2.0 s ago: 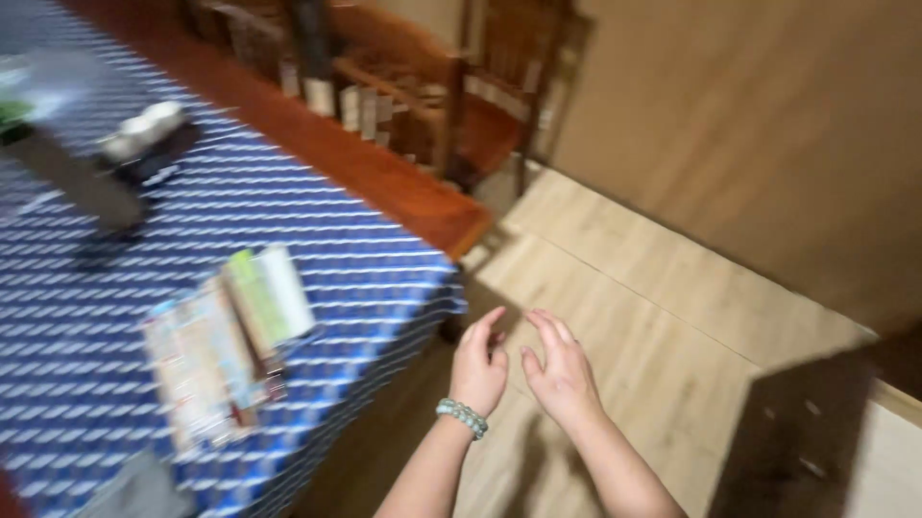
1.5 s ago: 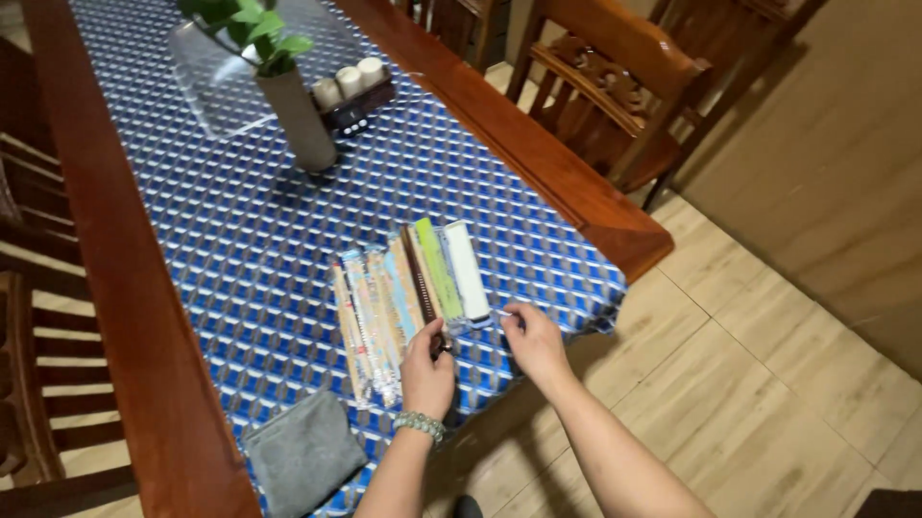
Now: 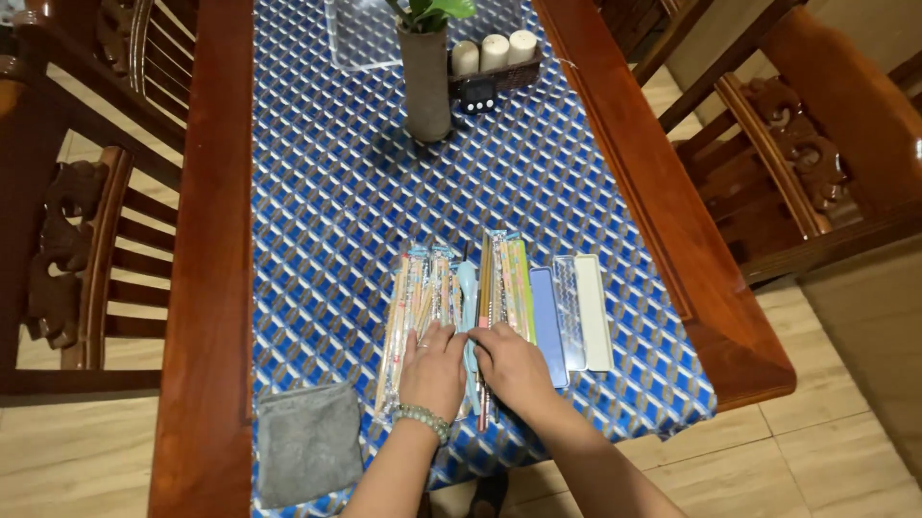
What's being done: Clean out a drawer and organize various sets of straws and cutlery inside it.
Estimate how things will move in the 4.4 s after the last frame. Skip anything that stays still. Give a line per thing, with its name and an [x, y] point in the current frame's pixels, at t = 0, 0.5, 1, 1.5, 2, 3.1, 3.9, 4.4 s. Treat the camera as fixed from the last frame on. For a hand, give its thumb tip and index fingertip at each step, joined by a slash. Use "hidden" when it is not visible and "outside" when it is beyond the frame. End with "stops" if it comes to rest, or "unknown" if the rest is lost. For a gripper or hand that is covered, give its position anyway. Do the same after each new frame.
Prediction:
white plastic spoon: hidden [471, 314] [471, 314] [476, 314] [481, 319] [436, 326] [391, 319] [381, 317]
pair of white chopsticks: hidden hidden hidden hidden [462, 327] [418, 308] [377, 304] [368, 305]
bunch of wrapped pale chopsticks: [419, 325] [417, 315] [406, 317] [401, 318] [397, 323] [397, 323] [397, 323] [396, 335]
left hand: [459, 356]/[461, 334] [462, 360]/[461, 332] [440, 357]/[453, 335] [469, 364]/[458, 345] [459, 349]/[439, 342] [432, 331]/[433, 316] [388, 328]/[390, 315] [377, 329]/[380, 315]
right hand: [479, 348]/[471, 334] [474, 344]/[470, 333] [466, 354]/[472, 346] [475, 355]/[489, 342] [473, 365]/[492, 346] [463, 374]/[456, 346] [454, 372]/[422, 350] [425, 372]/[407, 363]

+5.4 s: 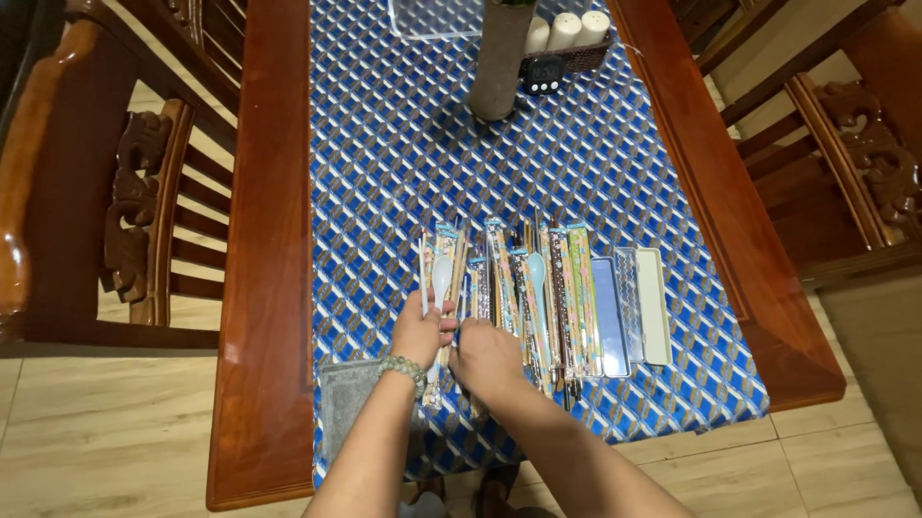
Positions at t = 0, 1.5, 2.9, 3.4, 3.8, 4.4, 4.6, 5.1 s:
white plastic spoon: [439, 298] [623, 343] [637, 305] [649, 303] [651, 298] hidden hidden hidden
pair of white chopsticks: [424, 285] [612, 328] [653, 347] [659, 315] hidden hidden hidden hidden
left hand: [436, 306]/[437, 293] [609, 351]/[618, 343] [640, 306]/[633, 295] [646, 322]/[636, 293] [647, 321]/[632, 287] [651, 337]/[643, 295] [645, 343]/[647, 304] [588, 336]/[594, 303]
right hand: [457, 348]/[467, 335] [631, 303]/[633, 310] [656, 325]/[654, 320] [650, 327]/[662, 324] [659, 323]/[675, 311] [667, 320]/[670, 315] [655, 321]/[659, 315] [608, 325]/[619, 313]

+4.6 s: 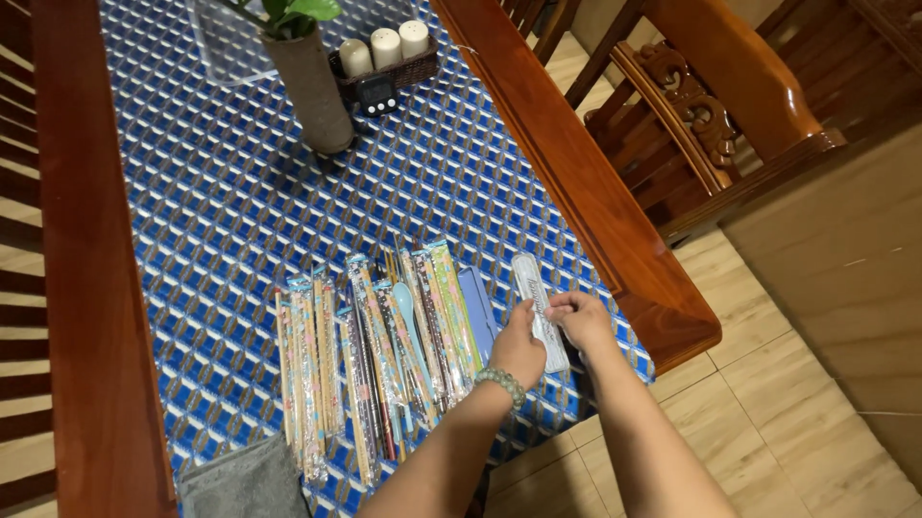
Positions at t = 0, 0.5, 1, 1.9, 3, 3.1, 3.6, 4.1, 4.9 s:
blue cutlery case with clear lid: [480, 317] [474, 330] [478, 310] [314, 369] [278, 379] [278, 379] [288, 381] [292, 381] [284, 393]
light blue plastic spoon: [411, 322] [411, 322] [411, 322] [412, 316] [330, 347] [330, 346] [337, 349] [342, 346] [336, 354]
left hand: [532, 339]/[528, 300] [471, 351]/[471, 315] [474, 342]/[468, 314] [339, 353]/[345, 341] [336, 361]/[324, 345] [335, 362]/[325, 347] [341, 364]/[329, 349] [346, 361]/[336, 348] [342, 370]/[331, 356]
right hand: [546, 311]/[550, 303] [489, 334]/[500, 316] [516, 298]/[527, 284] [415, 349]/[429, 337] [397, 356]/[397, 347] [396, 355]/[408, 349] [394, 365]/[405, 356] [412, 358]/[405, 348] [385, 373]/[400, 371]

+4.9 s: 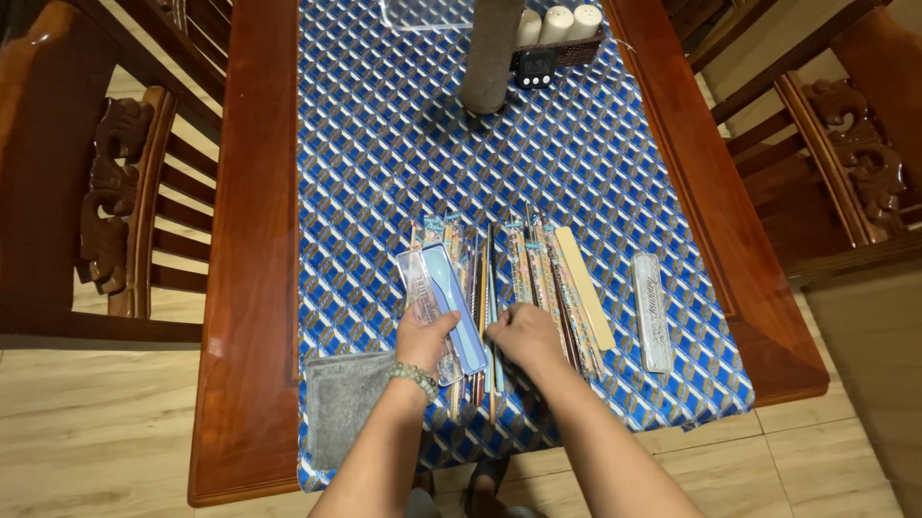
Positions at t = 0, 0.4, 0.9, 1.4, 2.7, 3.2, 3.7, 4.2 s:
blue cutlery case with clear lid: [448, 309] [448, 312] [456, 308] [477, 307] [501, 317] [514, 325] [512, 336] [512, 334]
light blue plastic spoon: [449, 298] [452, 301] [460, 296] [480, 296] [506, 306] [520, 313] [520, 326] [520, 324]
pair of light blue chopsticks: [496, 329] [492, 314] [511, 324] [498, 310] [527, 335] [543, 344] [537, 355] [536, 351]
left hand: [456, 312]/[445, 298] [457, 314]/[446, 300] [461, 311]/[451, 295] [482, 312]/[471, 293] [503, 322]/[488, 299] [515, 329]/[502, 305] [500, 319]/[505, 314] [498, 315]/[505, 311]
right hand: [493, 327]/[505, 329] [489, 332]/[505, 331] [502, 326]/[517, 322] [487, 305]/[502, 297] [508, 303]/[520, 294] [536, 280]/[538, 255] [527, 276]/[526, 268] [526, 269]/[529, 264]

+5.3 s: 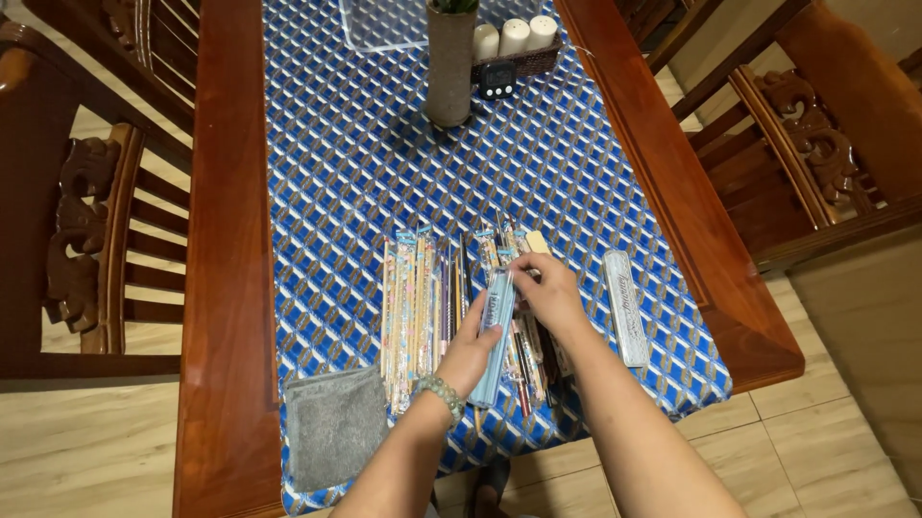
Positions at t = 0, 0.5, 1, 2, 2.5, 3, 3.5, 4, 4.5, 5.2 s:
white cutlery case with clear lid: [624, 307] [624, 307] [623, 304] [603, 277] [618, 283] [603, 296] [603, 296] [597, 297] [613, 297] [628, 296]
blue cutlery case with clear lid: [493, 338] [509, 332] [542, 335] [585, 284] [604, 287] [626, 302] [626, 302] [618, 293] [601, 300] [610, 295]
green and cream chopstick case: [540, 248] [540, 248] [540, 248] [540, 248] [540, 248] [563, 284] [543, 285] [530, 314] [551, 323] [578, 334]
bunch of dark and patterned chopsticks: [526, 334] [526, 334] [526, 334] [526, 334] [510, 300] [507, 303] [487, 304] stops
left hand: [495, 325]/[485, 293] [519, 336]/[498, 291] [559, 329]/[537, 307] [556, 313]/[544, 286] [533, 336]/[528, 317] [518, 344]/[517, 325] [531, 303]/[519, 278] [539, 312]/[504, 282] [566, 324]/[545, 302] [588, 324]/[569, 313]
right hand: [511, 273]/[512, 271] [527, 289]/[531, 270] [612, 327]/[637, 303] [591, 311]/[621, 278] [604, 307]/[649, 269] [560, 321]/[575, 303] [552, 310]/[533, 304] [584, 308]/[606, 284] [622, 312]/[631, 296] [617, 327]/[648, 283]

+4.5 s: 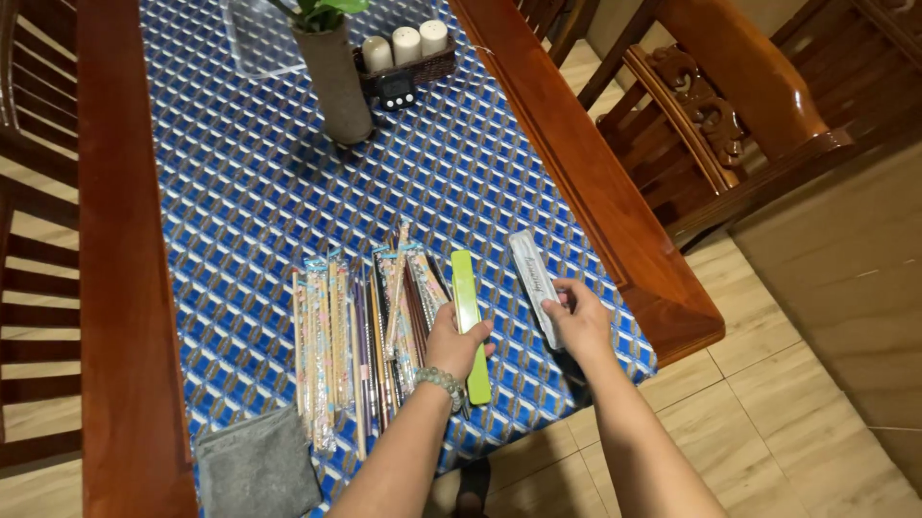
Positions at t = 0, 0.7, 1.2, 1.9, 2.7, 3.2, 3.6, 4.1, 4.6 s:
white cutlery case with clear lid: [539, 289] [553, 286] [643, 350] outside outside outside outside outside outside
blue cutlery case with clear lid: [529, 294] [536, 288] [620, 341] outside outside outside outside outside outside
green and cream chopstick case: [470, 327] [511, 331] [650, 374] outside outside outside outside outside outside
left hand: [489, 325]/[469, 304] [513, 321]/[497, 312] [634, 365]/[603, 342] outside outside outside outside outside outside
right hand: [545, 303]/[553, 285] [540, 319]/[564, 271] [626, 394]/[670, 351] outside outside outside outside outside outside

